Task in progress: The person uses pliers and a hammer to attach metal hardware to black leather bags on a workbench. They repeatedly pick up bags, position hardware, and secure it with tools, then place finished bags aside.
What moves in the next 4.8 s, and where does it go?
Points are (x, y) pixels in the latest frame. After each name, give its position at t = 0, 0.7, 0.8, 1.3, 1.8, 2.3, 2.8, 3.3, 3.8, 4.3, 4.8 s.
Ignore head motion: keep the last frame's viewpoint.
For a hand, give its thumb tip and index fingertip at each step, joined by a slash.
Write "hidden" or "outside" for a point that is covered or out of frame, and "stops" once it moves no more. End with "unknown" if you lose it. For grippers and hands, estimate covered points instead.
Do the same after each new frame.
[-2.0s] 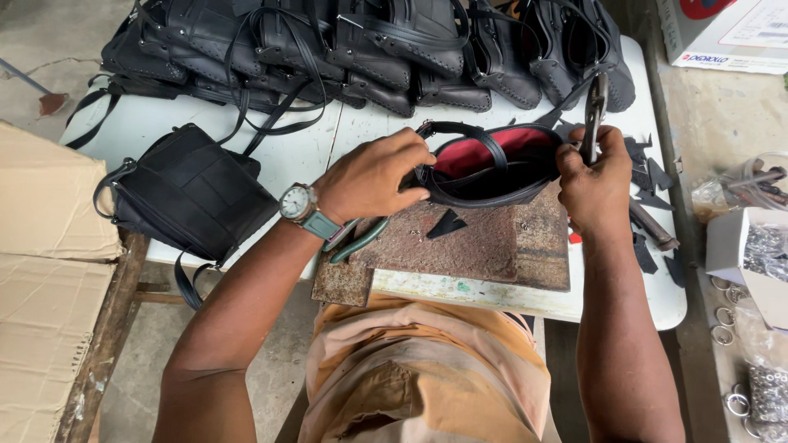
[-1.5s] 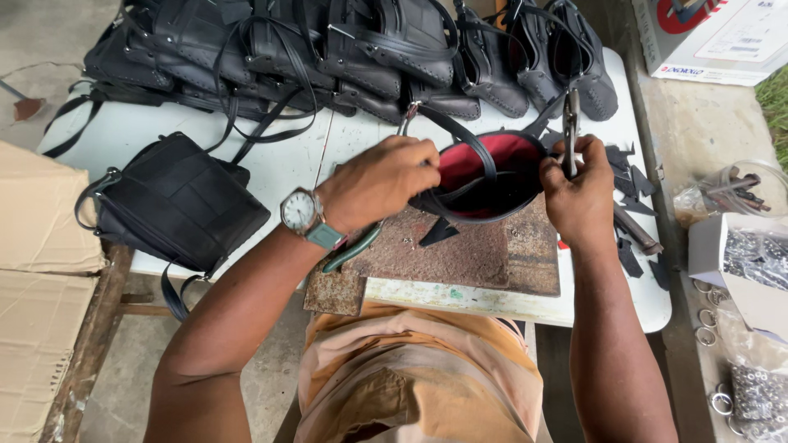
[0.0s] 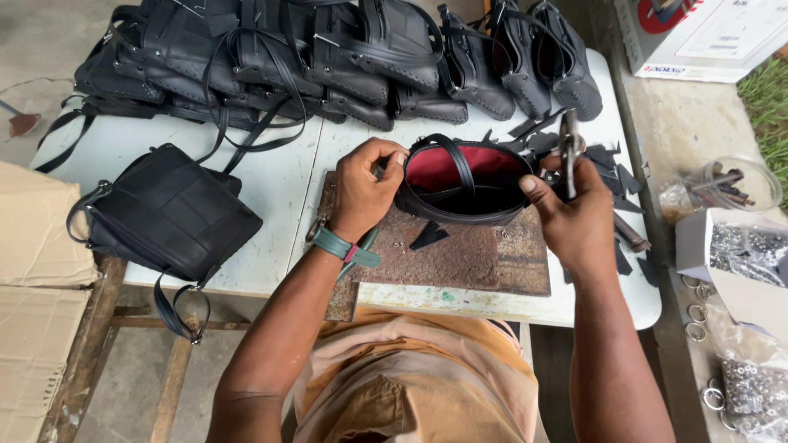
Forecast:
black leather bag with red lining: (465, 181) (457, 183) (462, 185) (448, 185) (450, 133) (471, 168) (448, 171) (438, 192) (443, 181) (439, 196) (434, 197)
silver metal pliers: (570, 150) (420, 142) (422, 146) (455, 151) (496, 186) (486, 175) (472, 201) (466, 208) (466, 206) (493, 216) (489, 203)
left hand: (401, 157)/(401, 155) (415, 158)/(413, 151) (415, 161)/(415, 153) (410, 173)/(410, 166) (418, 124)/(419, 114) (440, 152)/(445, 140) (457, 192)/(445, 166) (429, 192)/(427, 186) (447, 185)/(445, 175) (424, 193)/(426, 186) (422, 208)/(427, 198)
right hand: (525, 179)/(542, 171) (428, 163)/(437, 150) (428, 170)/(435, 156) (440, 166)/(452, 162) (497, 201)/(510, 202) (496, 203)/(498, 196) (469, 213)/(477, 215) (473, 228)/(487, 220) (463, 223)/(476, 235) (495, 231)/(510, 201) (505, 216)/(505, 179)

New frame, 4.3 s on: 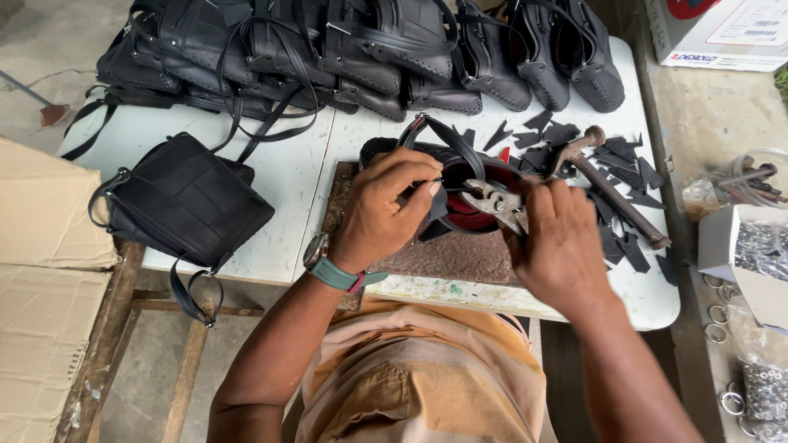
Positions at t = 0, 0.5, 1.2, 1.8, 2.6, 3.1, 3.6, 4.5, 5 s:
black leather bag with red lining: (449, 187) (444, 189) (443, 189) (436, 193) (436, 192) (434, 197) (450, 187) (474, 147) (475, 139)
silver metal pliers: (505, 209) (499, 194) (494, 192) (497, 204) (499, 209) (541, 213) (558, 228) (570, 221) (570, 221)
left hand: (434, 184)/(435, 176) (431, 199)/(437, 189) (432, 202)/(435, 188) (427, 213)/(432, 208) (434, 227)/(440, 214) (404, 207)/(414, 203) (431, 182)/(432, 175) (470, 161)/(469, 99) (461, 138)/(475, 79)
right hand: (506, 225)/(523, 194) (517, 209)/(518, 170) (523, 196)/(535, 181) (516, 218)/(520, 184) (515, 224)/(540, 194) (537, 228)/(565, 216) (553, 248)/(580, 208) (500, 127)/(506, 111) (623, 115)/(621, 95)

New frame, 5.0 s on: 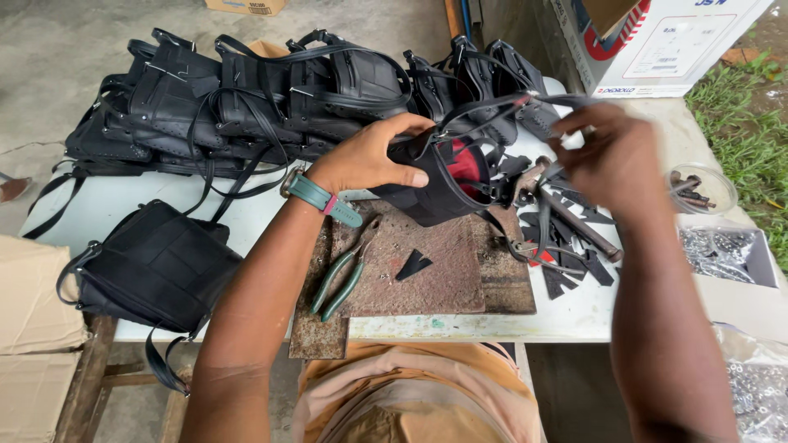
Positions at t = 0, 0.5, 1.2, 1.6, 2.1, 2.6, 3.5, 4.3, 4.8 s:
black leather bag with red lining: (437, 178) (430, 179) (429, 178) (405, 157) (402, 177) (419, 160) (419, 140) (401, 238) (387, 241)
left hand: (424, 179)/(430, 125) (429, 161)/(433, 128) (416, 155)/(422, 127) (368, 111)/(381, 97) (390, 129)/(398, 119) (449, 222)/(440, 171) (408, 147)/(402, 86) (358, 200)/(374, 143) (365, 219)/(379, 164)
right hand: (563, 146)/(559, 129) (440, 144)/(451, 120) (441, 145)/(441, 136) (461, 153)/(463, 147) (462, 187)/(456, 157) (452, 187)/(449, 167) (485, 165)/(476, 101) (608, 95)/(600, 60) (633, 12)/outside

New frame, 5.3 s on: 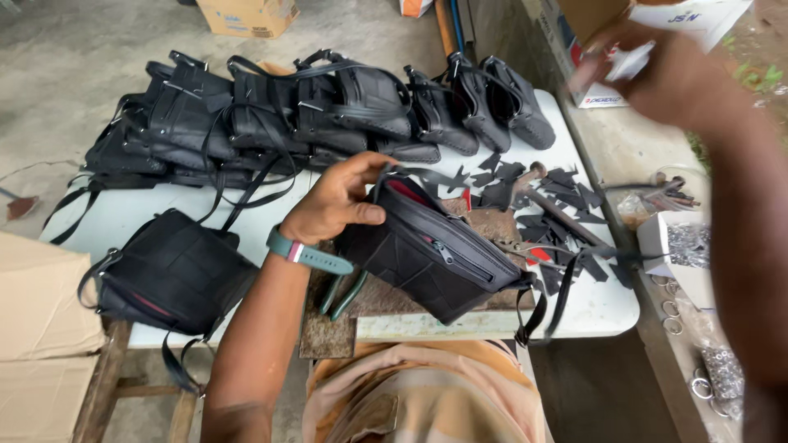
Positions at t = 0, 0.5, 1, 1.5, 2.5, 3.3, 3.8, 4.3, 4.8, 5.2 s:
black leather bag with red lining: (428, 252) (436, 240) (426, 214) (411, 229) (385, 223) (426, 242) (372, 208) (341, 183) (426, 45) (420, 79)
left hand: (386, 216)/(403, 165) (392, 222)/(400, 169) (374, 202)/(371, 152) (356, 208)/(360, 155) (332, 207)/(332, 156) (374, 219)/(389, 166) (326, 176)/(339, 119) (342, 155)/(375, 108) (427, 57)/(406, 65) (417, 81)/(394, 92)
right hand: (558, 116)/(545, 109) (483, 212)/(461, 193) (493, 181)/(483, 164) (500, 191)/(482, 158) (514, 184)/(503, 168) (528, 148)/(477, 127) (637, 185)/(629, 161) (695, 26)/outside (604, 32)/outside (537, 243)/(533, 197)

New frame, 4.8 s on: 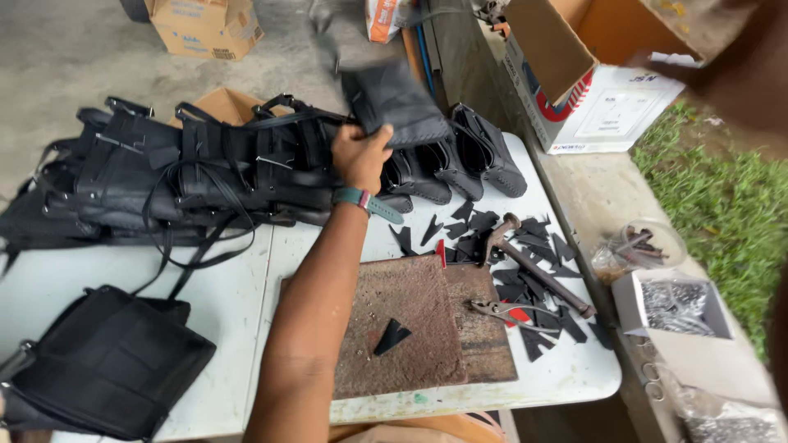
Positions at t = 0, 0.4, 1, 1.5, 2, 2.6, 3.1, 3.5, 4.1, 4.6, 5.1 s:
black leather bag with red lining: (394, 105) (388, 136) (389, 152) stops
silver metal pliers: (511, 314) (511, 314) (511, 314) (511, 314) (511, 314) (511, 314) (511, 314) (503, 306) (528, 282) (473, 315) (498, 292)
V-shaped black leather piece: (392, 336) (392, 336) (392, 336) (385, 343) (412, 344) stops
left hand: (396, 113)/(374, 119) (386, 134)/(362, 143) (341, 238)/(324, 227) (340, 362)/(322, 338) (350, 340)/(345, 322) (368, 291)/(367, 300) (386, 343)/(386, 347) (366, 347)/(375, 343) (394, 333)/(396, 335) (426, 315)/(428, 320) (332, 316)/(328, 302)
right hand: (579, 120)/outside (514, 297)/(508, 247) (526, 285)/(526, 270) (400, 345)/(388, 332) (445, 328)/(433, 317) (528, 274)/(525, 261) (518, 319)/(518, 285) (519, 313)/(514, 286) (503, 302)/(511, 293) (438, 323)/(458, 309) (502, 301)/(520, 287)

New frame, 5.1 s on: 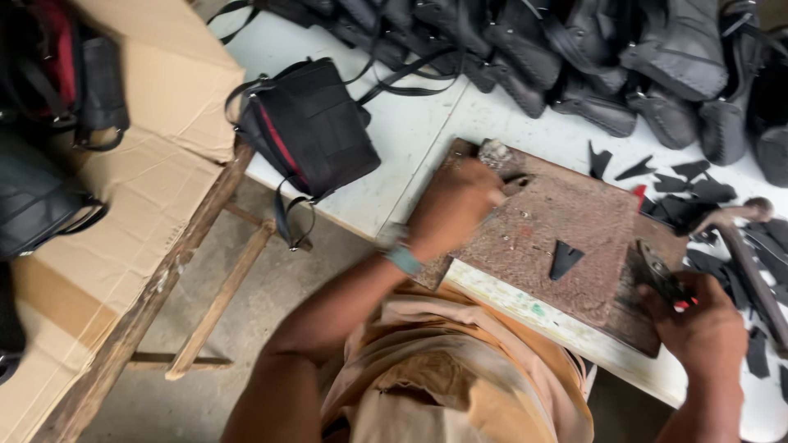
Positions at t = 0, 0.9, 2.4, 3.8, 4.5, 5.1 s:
black leather bag with red lining: (310, 128) (534, 58) (668, 178) (664, 142) (626, 149) (613, 155)
silver metal pliers: (662, 277) (678, 292) stops
left hand: (477, 199)/(482, 184) (534, 11)/(532, 24) outside (576, 151)/(590, 110) (577, 136)/(580, 92) (615, 117)/(630, 76)
right hand: (645, 292)/(678, 290) (529, 122)/(580, 44) (734, 194)/(765, 159) outside (775, 93)/outside (724, 176)/(699, 175)

